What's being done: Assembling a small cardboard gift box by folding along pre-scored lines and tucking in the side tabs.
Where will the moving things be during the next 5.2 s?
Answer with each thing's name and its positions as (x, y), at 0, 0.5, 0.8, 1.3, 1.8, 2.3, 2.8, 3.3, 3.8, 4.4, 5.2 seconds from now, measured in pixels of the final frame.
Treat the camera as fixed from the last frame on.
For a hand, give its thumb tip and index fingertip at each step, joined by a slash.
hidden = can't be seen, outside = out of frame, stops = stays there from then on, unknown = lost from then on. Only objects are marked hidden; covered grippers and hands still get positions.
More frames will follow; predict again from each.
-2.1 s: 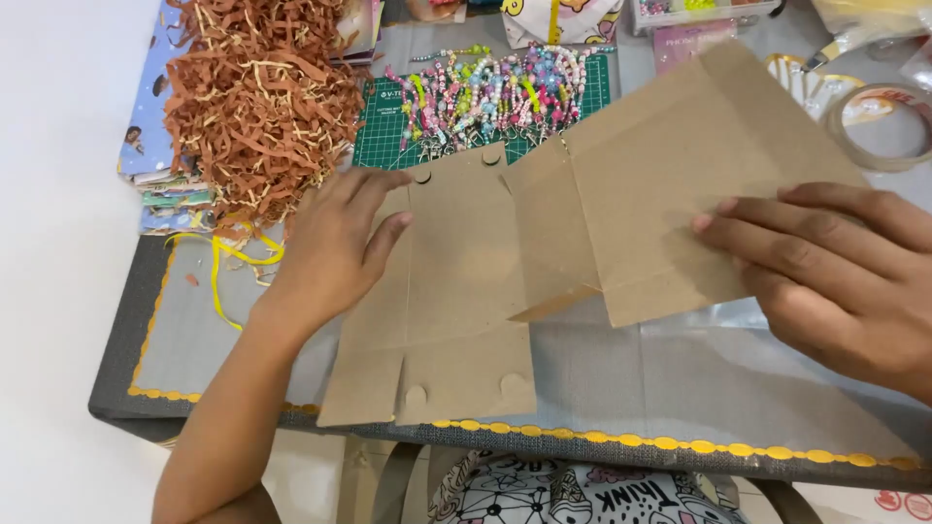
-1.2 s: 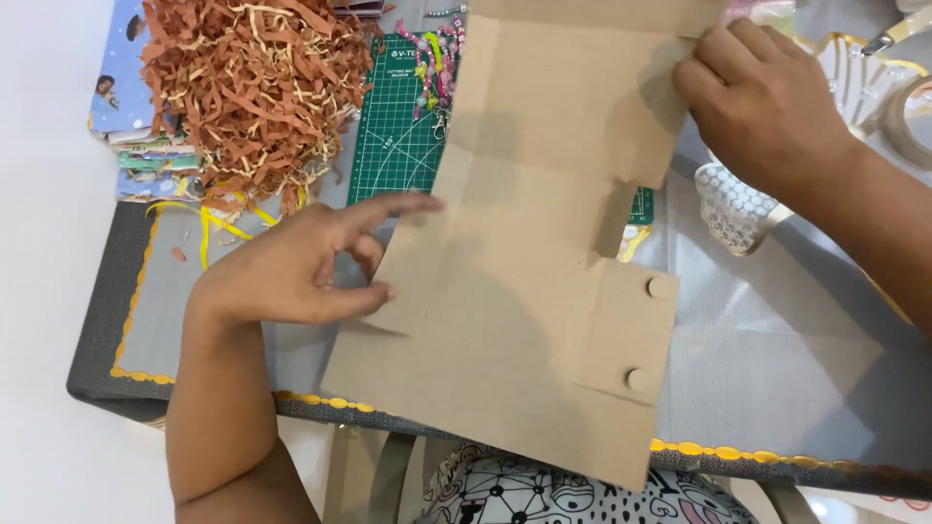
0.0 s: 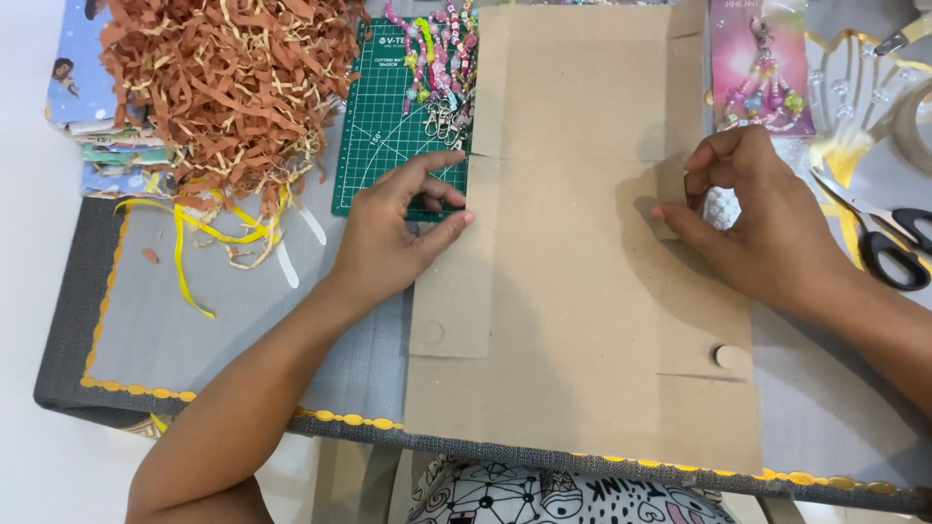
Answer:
brown cardboard gift box blank: (580, 226) (583, 213) (583, 213) (583, 216) (581, 215) (578, 192) (596, 200) (607, 189) (595, 203) (593, 207) (601, 201)
left hand: (469, 216)/(463, 160) (454, 174)/(462, 155) (490, 227)/(511, 176) (432, 428)/(502, 318) (476, 447)/(531, 320) (469, 287)/(475, 271) (504, 304)/(526, 267) (497, 314)/(498, 291) (496, 317)/(493, 301) (502, 318)/(499, 258) (540, 413)/(548, 332)
right hand: (666, 211)/(719, 172) (660, 187)/(674, 144) (660, 189)/(652, 168) (712, 356)/(702, 297) (693, 401)/(662, 324) (716, 320)/(703, 301) (726, 336)/(724, 322) (739, 316)/(709, 293) (765, 338)/(700, 254) (755, 359)/(791, 314) (643, 386)/(598, 348)

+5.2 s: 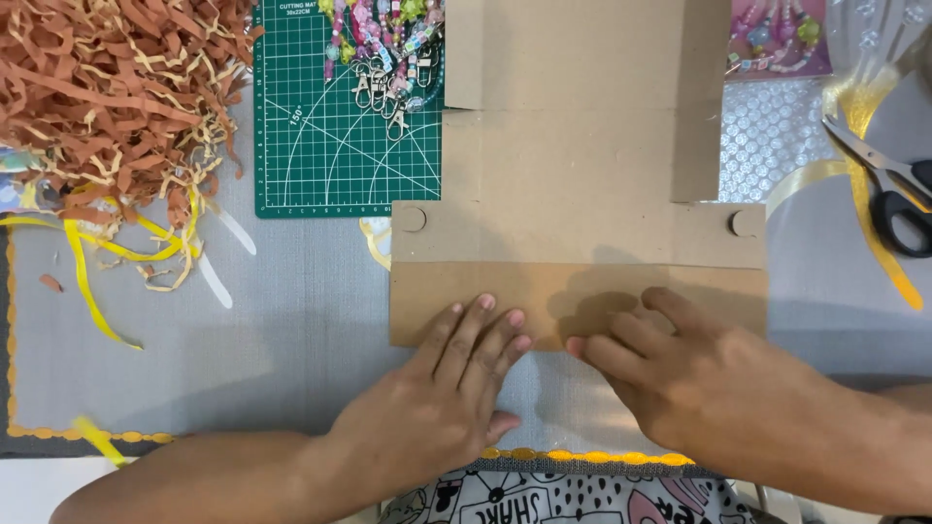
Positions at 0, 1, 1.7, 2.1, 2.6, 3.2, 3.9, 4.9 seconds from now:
brown cardboard gift box blank: (580, 172) (557, 180) (569, 181) (525, 160) (522, 142) (516, 149) (502, 135) (584, 194)
left hand: (523, 423)/(526, 334) (451, 387)/(444, 262) (364, 251)/(369, 240) (441, 189)/(397, 143) (515, 227)/(494, 124) (414, 250)/(352, 70) outside/(294, 29) (516, 350)/(523, 244)
right hand: (632, 379)/(583, 341) (684, 368)/(685, 274) (779, 115)/outside (607, 156)/outside (541, 252)/(541, 118) (574, 262)/(581, 88) (710, 84)/(754, 51) (693, 410)/(658, 371)

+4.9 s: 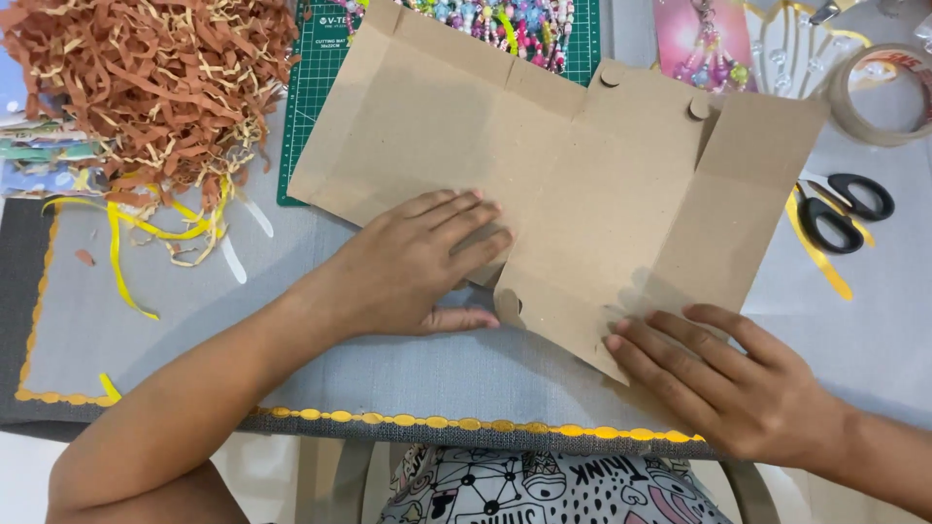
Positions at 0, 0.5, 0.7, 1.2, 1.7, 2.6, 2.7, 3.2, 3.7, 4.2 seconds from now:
brown cardboard gift box blank: (553, 189) (536, 169) (521, 153) (489, 144) (475, 150) (435, 159) stops
left hand: (496, 329)/(505, 236) (532, 282)/(541, 220) (552, 254)/(554, 240) (528, 263)/(530, 249) (552, 253)/(554, 225) (560, 267)/(509, 280) (555, 265)/(515, 279) (545, 244)/(557, 254) (551, 240)/(556, 259) (547, 245)/(564, 261)
right hand: (647, 371)/(617, 338) (653, 299)/(655, 290) (645, 302)/(643, 275) (696, 269)/(714, 256) (662, 231)/(625, 242) (590, 275)/(584, 281) (600, 286)/(583, 285) (594, 295)/(585, 298) (596, 299)/(593, 310) (598, 299)/(592, 308)

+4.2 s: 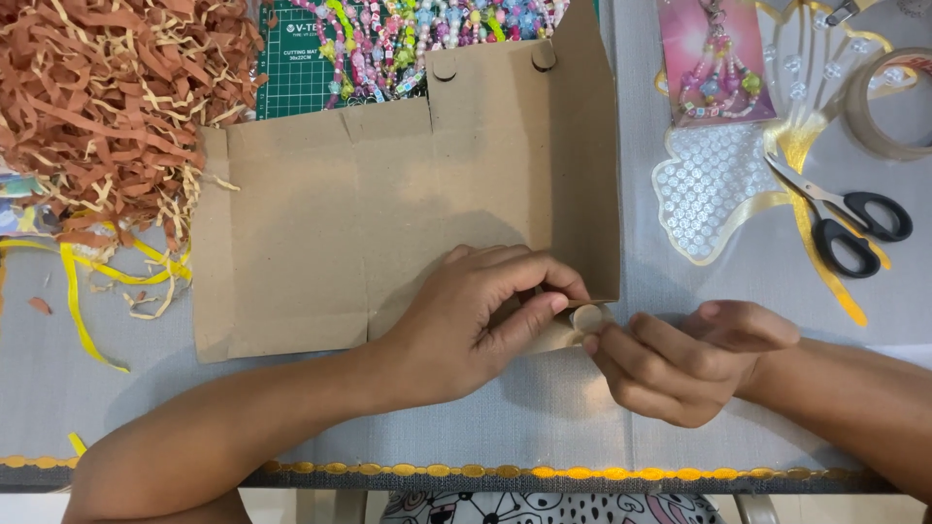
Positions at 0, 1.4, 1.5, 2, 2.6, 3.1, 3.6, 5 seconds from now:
brown cardboard gift box blank: (431, 201) (431, 200) (433, 201) (434, 200) (433, 201) (435, 201) (438, 202) (448, 193)
left hand: (559, 297)/(577, 308) (553, 283)/(570, 299) (554, 283)/(571, 301) (561, 294)/(586, 300) (562, 298)/(593, 299) (572, 341)/(587, 311) (549, 316)/(580, 307) (385, 305)/(409, 323)
right hand: (614, 350)/(605, 352) (622, 351)/(617, 357) (627, 353)/(615, 357) (624, 354)/(617, 351) (625, 331)/(603, 331) (604, 329)/(628, 303) (601, 324)/(619, 300) (622, 271)/(604, 270)

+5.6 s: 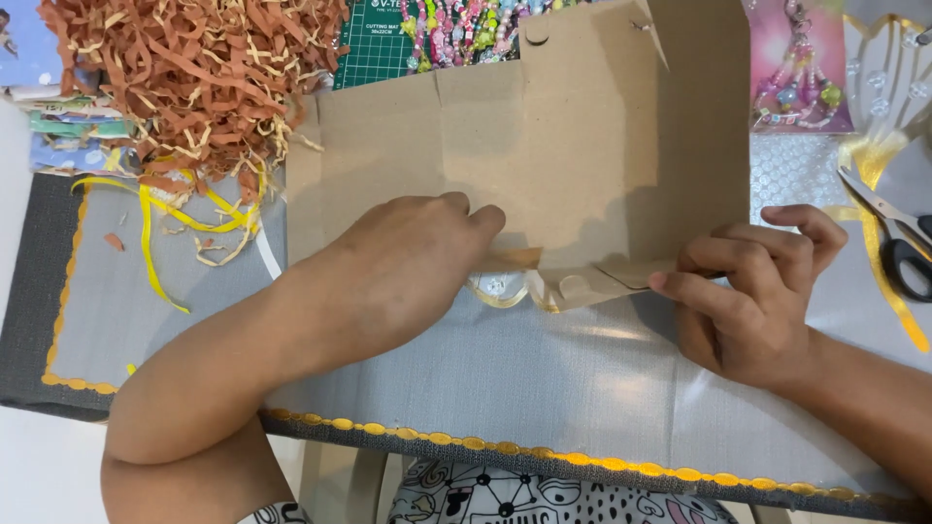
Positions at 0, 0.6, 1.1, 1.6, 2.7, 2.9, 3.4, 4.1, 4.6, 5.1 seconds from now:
brown cardboard gift box blank: (524, 167) (527, 173) (538, 170) (570, 157) (601, 184) (601, 188) (609, 192) (605, 181) stops
left hand: (413, 264)/(466, 261) (584, 287)/(556, 236) (440, 263)/(444, 286) (489, 248)/(513, 254) (589, 285)/(568, 319) (611, 298)/(598, 309) (621, 291)/(617, 309) (627, 295)/(614, 308) (625, 301)/(621, 311) (632, 284)/(625, 285)
right hand: (705, 263)/(657, 279) (625, 276)/(642, 287) (633, 270)/(639, 284) (670, 263)/(676, 276) (626, 343)/(641, 356) (629, 343)/(650, 357) (656, 363)/(650, 360) (628, 330)/(663, 357) (628, 338)/(654, 354) (629, 333)/(642, 339)

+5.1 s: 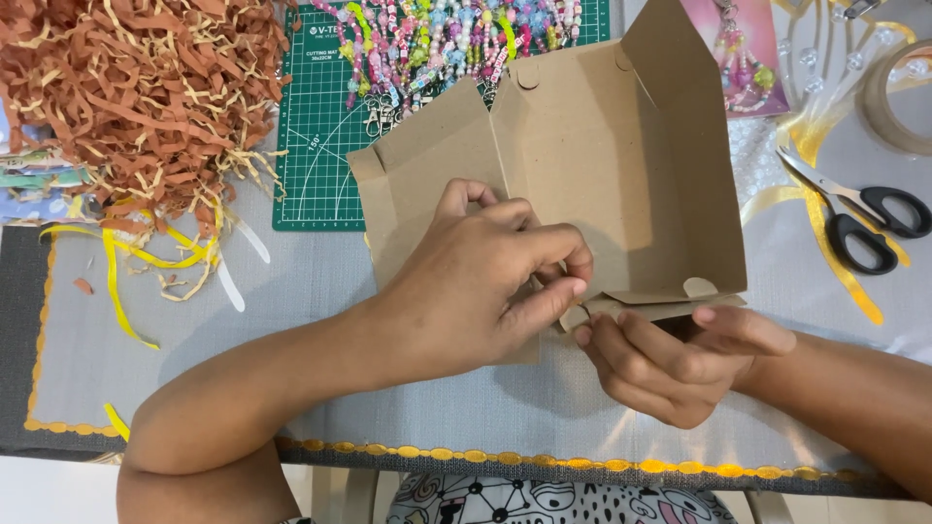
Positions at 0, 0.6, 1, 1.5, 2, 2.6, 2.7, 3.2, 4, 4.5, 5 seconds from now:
left hand: (579, 284)/(573, 286) (566, 307)/(574, 313) (571, 300)/(577, 305) (575, 305)/(586, 310) (570, 377)/(552, 292) (549, 284)/(544, 310) (555, 277)/(553, 294) (558, 258)/(557, 295) (499, 280)/(510, 292) (492, 297)/(497, 307) (518, 309)/(510, 318)
right hand: (582, 333)/(600, 337) (593, 336)/(583, 328) (612, 340)/(568, 310) (614, 324)/(598, 318) (584, 298)/(617, 308) (591, 293)/(616, 298) (591, 290)/(614, 285) (596, 281)/(623, 297) (581, 366)/(587, 319) (572, 317)/(552, 328) (575, 324)/(538, 315)

